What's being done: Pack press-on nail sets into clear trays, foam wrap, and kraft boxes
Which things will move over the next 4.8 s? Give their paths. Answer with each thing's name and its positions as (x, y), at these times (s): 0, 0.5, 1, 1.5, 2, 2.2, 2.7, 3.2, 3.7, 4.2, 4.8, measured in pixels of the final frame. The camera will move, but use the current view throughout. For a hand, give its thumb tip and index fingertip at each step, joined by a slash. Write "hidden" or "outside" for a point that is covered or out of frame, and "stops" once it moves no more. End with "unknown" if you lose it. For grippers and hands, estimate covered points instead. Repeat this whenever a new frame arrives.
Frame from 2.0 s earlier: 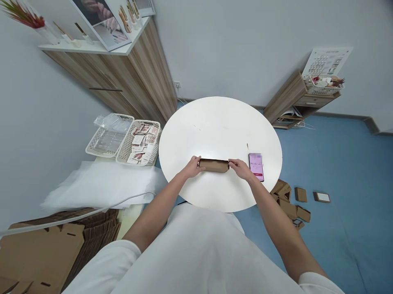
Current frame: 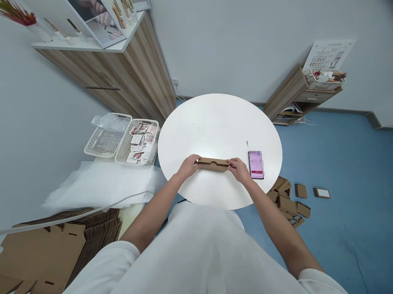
kraft cardboard box: (213, 164) (214, 163) (213, 163) (212, 164) (212, 169) (214, 166) (217, 173) (248, 185) (281, 199) (287, 194) (287, 194)
left hand: (200, 166)/(202, 159) (200, 161)/(198, 158) (201, 164)/(200, 160) (199, 161)/(199, 166) (200, 172)/(199, 174) (202, 172)/(200, 172) (207, 173)/(206, 168) (270, 188)/(268, 179) (323, 207)/(322, 200) (333, 207)/(328, 196) (276, 191)/(270, 180)
right hand: (228, 167)/(225, 161) (229, 164)/(229, 162) (227, 167)/(228, 165) (227, 168)/(227, 166) (228, 173)/(229, 172) (228, 175)/(229, 168) (231, 181)/(233, 174) (299, 205)/(297, 200) (350, 230)/(348, 225) (354, 229)/(356, 226) (298, 199)/(290, 192)

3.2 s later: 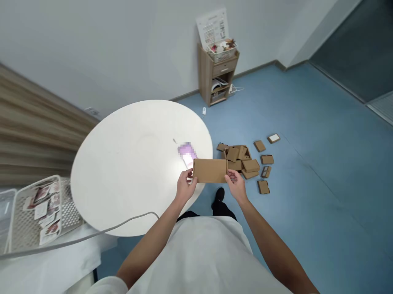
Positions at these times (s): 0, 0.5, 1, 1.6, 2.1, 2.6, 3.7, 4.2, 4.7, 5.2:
kraft cardboard box: (211, 171) (242, 165) (246, 158) (246, 158) hidden hidden hidden hidden hidden hidden
card of pink press-on nails: hidden hidden hidden hidden hidden hidden hidden hidden (40, 238) (15, 243)
left hand: (195, 177)/(193, 169) (249, 162)/(248, 155) (257, 157)/(253, 148) (197, 178)/(191, 170) (89, 272)/(83, 264) outside/(44, 289) (33, 243)/(34, 237) (33, 242)/(34, 235) (29, 247)/(33, 240) (10, 246)/(21, 243)
right hand: (225, 176)/(226, 171) (272, 168)/(273, 163) (276, 164)/(279, 159) (220, 172)/(217, 168) (120, 237)/(122, 230) (74, 255)/(77, 249) (47, 239)/(42, 236) (51, 233)/(48, 234) (44, 237)/(44, 237) (16, 236)/(12, 239)

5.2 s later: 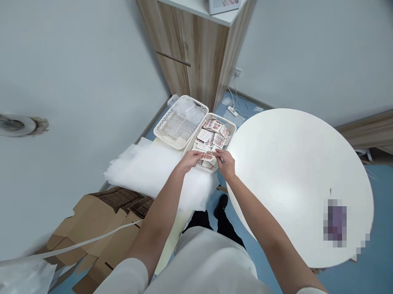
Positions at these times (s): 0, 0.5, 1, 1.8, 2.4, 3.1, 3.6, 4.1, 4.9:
card of pink press-on nails: (209, 157) (259, 190) (280, 211) (255, 179) (248, 165) stops
left hand: (205, 155)/(204, 157) (255, 189)/(250, 187) (277, 206)/(272, 204) (246, 175)/(244, 172) (245, 164)/(242, 164) (239, 162)/(245, 155) (235, 168)/(241, 158) (235, 166)/(239, 158) (237, 170)/(242, 162)
right hand: (218, 156)/(214, 155) (275, 202)/(271, 193) (294, 221)/(288, 214) (263, 183)/(261, 181) (253, 164)/(251, 162) (254, 168)/(255, 162) (253, 169)/(258, 161) (252, 170)/(256, 161) (252, 174)/(255, 165)

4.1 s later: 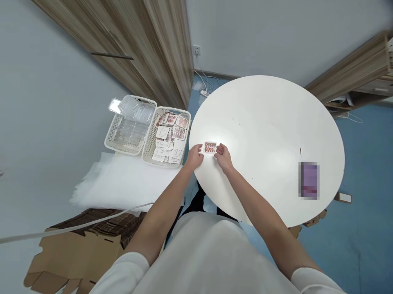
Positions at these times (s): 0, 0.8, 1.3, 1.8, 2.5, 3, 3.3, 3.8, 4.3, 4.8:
clear hinged plastic case: hidden hidden hidden hidden (142, 116) (141, 123) (136, 140) (185, 166) (262, 198) (270, 200)
left hand: (200, 155)/(203, 145) (203, 158)/(207, 148) (193, 162)/(194, 152) (154, 179)/(151, 172) (143, 124)/(140, 120) (135, 131)/(133, 127) (129, 144)/(127, 140) (178, 168)/(177, 159) (254, 211)/(256, 185) (270, 215)/(265, 187)
right hand: (215, 155)/(220, 143) (216, 158)/(221, 147) (230, 204)/(226, 190) unknown

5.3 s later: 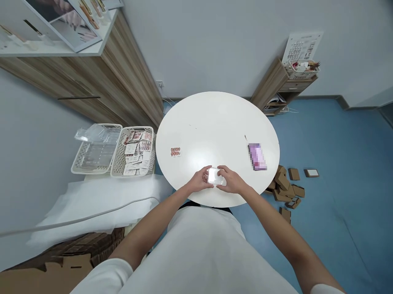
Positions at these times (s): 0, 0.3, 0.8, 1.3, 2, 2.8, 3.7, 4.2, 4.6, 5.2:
clear hinged plastic case: (216, 176) (218, 175) (222, 173) (223, 172) (223, 172) (224, 170) (219, 166) stops
left hand: (214, 188)/(212, 166) (217, 188)/(215, 165) (222, 184)/(218, 164) (224, 184)/(220, 165) (224, 185)/(221, 165) (218, 175)/(217, 166) (214, 181)/(213, 173) (212, 180)/(213, 172) (212, 181)/(214, 175) (187, 168)/(184, 162)
right hand: (219, 187)/(219, 178) (223, 185)/(221, 176) (227, 182)/(224, 173) (229, 182)/(224, 171) (229, 182)/(225, 170) (229, 179)/(227, 166) (227, 165)/(224, 160) (226, 180)/(223, 174) (226, 181)/(223, 174) (211, 172)/(209, 164)

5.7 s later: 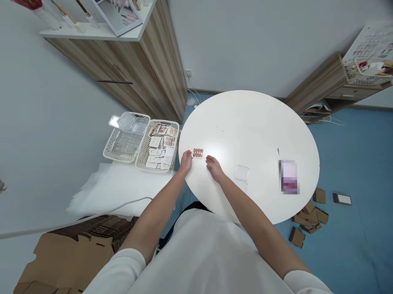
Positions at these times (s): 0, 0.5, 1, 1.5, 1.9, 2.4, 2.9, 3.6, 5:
card of pink press-on nails: (198, 153) (201, 157) (212, 176) (219, 183) (238, 191) (242, 189) (241, 188) stops
left hand: (191, 157)/(190, 151) (194, 158)/(193, 154) (204, 176)/(204, 172) (213, 184)/(213, 181) (231, 191)/(231, 187) (237, 192)/(237, 188) (238, 191)/(237, 193) (236, 193)/(239, 191) (235, 194)/(229, 189)
right hand: (208, 166)/(207, 156) (207, 166)/(207, 157) (217, 178)/(217, 176) (227, 186)/(227, 183) (247, 196)/(246, 192) (251, 197)/(249, 190) (249, 195)/(247, 188) (246, 195)/(245, 187) (254, 175)/(248, 165)

